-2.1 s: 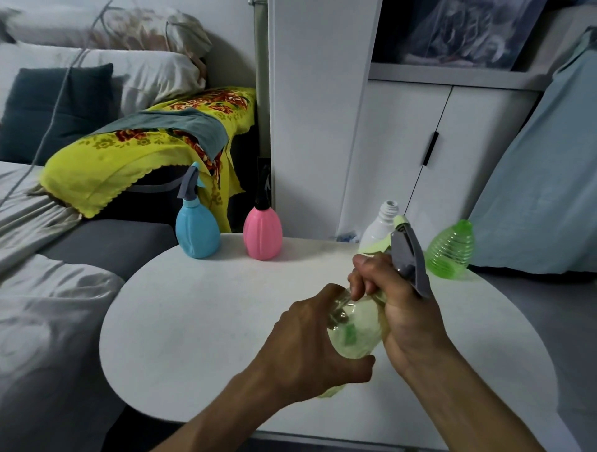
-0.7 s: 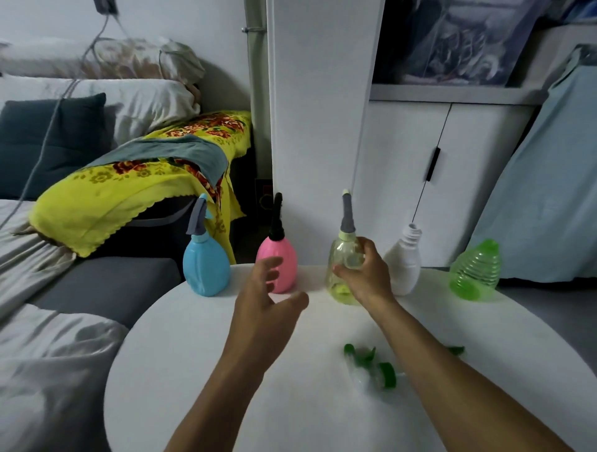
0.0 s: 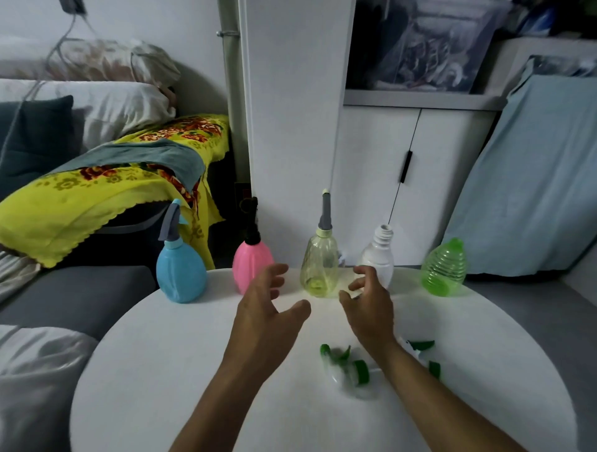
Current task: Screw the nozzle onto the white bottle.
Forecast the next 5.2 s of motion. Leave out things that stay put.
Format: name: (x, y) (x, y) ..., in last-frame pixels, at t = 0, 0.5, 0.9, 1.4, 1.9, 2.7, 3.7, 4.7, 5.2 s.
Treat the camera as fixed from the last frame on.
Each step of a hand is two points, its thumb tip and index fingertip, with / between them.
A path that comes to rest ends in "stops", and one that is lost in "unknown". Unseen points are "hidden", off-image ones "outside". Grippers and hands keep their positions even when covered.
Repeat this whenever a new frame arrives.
white bottle: (377, 258) (376, 262) (380, 294) (283, 321) (267, 318) (310, 332) (303, 360) (308, 361) (311, 361)
clear spray nozzle with green trigger: (341, 367) (341, 367) (341, 367) (344, 366) (362, 296) (482, 258) (398, 351) (397, 358) (406, 368)
left hand: (307, 301)/(289, 263) (319, 307)/(305, 272) (391, 345)/(342, 255) (302, 359)/(269, 301) (283, 355)/(250, 298) (322, 379)/(297, 313) (297, 399)/(294, 328) (292, 396)/(300, 321) (295, 393)/(303, 320)
right hand: (338, 293)/(352, 273) (362, 253)/(383, 241) (376, 276)/(383, 257) (364, 378)/(346, 353) (375, 311)/(377, 289) (457, 280)/(444, 251) (371, 371)/(377, 351) (368, 379)/(370, 333) (371, 372)/(367, 332)

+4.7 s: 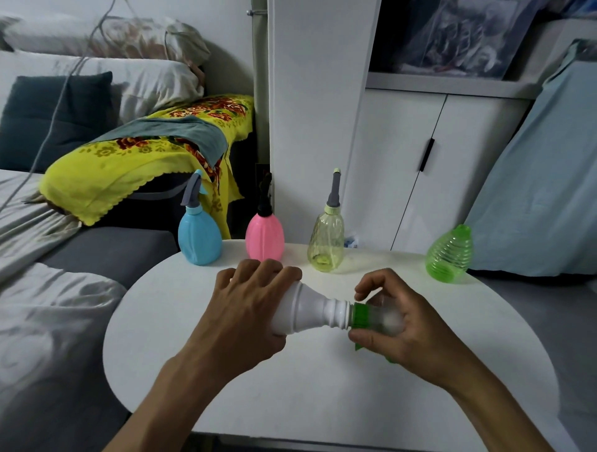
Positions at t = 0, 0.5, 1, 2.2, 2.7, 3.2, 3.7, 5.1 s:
white bottle: (298, 309) (302, 309) (305, 310) (309, 317) (365, 362) (370, 370) (373, 358) (401, 269)
clear spray nozzle with green trigger: (381, 319) (389, 328) (392, 343) (398, 357) (427, 243) (442, 257) (455, 262) (447, 192)
left hand: (286, 344)/(297, 280) (288, 341)/(300, 279) (290, 341)/(302, 281) (296, 349)/(311, 289) (372, 350)/(384, 342) (377, 373)/(385, 351) (386, 373)/(380, 346) (368, 306)/(337, 264)
right hand: (351, 331)/(358, 294) (353, 324)/(356, 293) (357, 317)/(359, 293) (359, 325)/(359, 299) (420, 260)/(378, 246) (421, 276)/(403, 281) (402, 276)/(417, 291) (389, 255)/(407, 237)

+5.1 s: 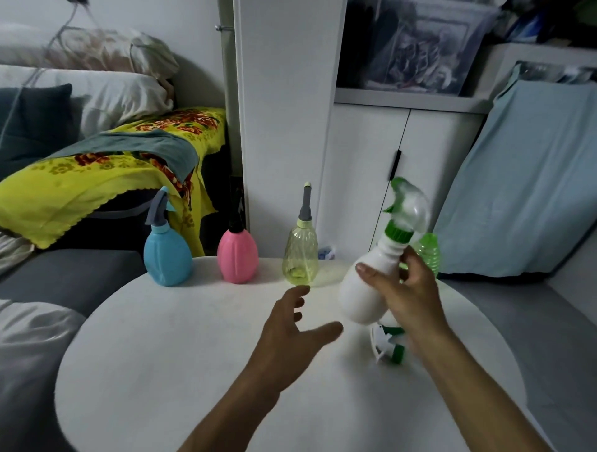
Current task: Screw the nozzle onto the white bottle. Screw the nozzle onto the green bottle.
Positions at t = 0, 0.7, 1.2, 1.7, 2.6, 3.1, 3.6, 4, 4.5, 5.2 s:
white bottle: (369, 284) (358, 256) (364, 259) stops
clear spray nozzle with green trigger: (407, 209) (374, 206) stops
green ribbed bottle: (426, 253) (426, 253) (426, 253) (419, 258) (302, 328) (291, 322) (308, 324) (290, 318) (310, 330) (292, 336)
white spray nozzle with green trigger: (385, 343) (385, 343) (385, 343) (385, 343) (385, 338) (440, 232) (432, 245) (443, 243) (360, 286) (351, 326)
left hand: (341, 322)/(309, 280) (304, 294)/(293, 270) (315, 300)/(306, 273) (312, 302)/(305, 275) (317, 360)/(294, 290) (304, 358)/(287, 287) (312, 360)/(297, 289) (295, 353)/(278, 288) (308, 367)/(301, 293) (291, 364)/(297, 294)
right hand: (359, 269)/(376, 250) (348, 252)/(366, 240) (424, 270)/(428, 260) (410, 251)/(434, 249) (381, 343)/(396, 341) (432, 254)/(434, 244) (421, 269)/(419, 248) (432, 265)/(429, 246) (351, 308)/(374, 258) (328, 342)/(327, 310)

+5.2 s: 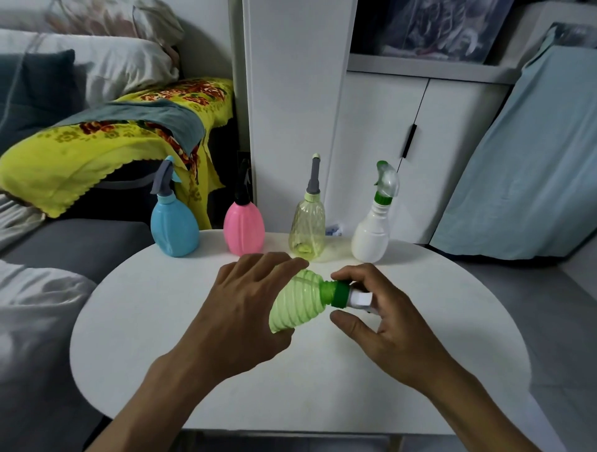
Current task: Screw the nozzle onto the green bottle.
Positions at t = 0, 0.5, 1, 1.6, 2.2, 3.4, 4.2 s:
green ribbed bottle: (296, 300) (295, 308) (304, 296) (308, 293) (315, 306) (365, 335) (452, 236)
white spray nozzle with green trigger: (356, 297) (353, 306) (364, 297) (368, 300) (383, 302) (426, 243) (481, 175)
left hand: (295, 333)/(303, 264) (289, 342)/(304, 269) (288, 327)/(306, 262) (289, 323)/(309, 261) (319, 338)/(318, 276) (375, 359)/(367, 310) (376, 284)/(369, 269)
right hand: (333, 312)/(333, 280) (328, 320)/(330, 296) (333, 306)/(340, 270) (335, 302)/(347, 256) (369, 263)/(347, 275) (381, 248)/(401, 282) (432, 234)/(467, 208)

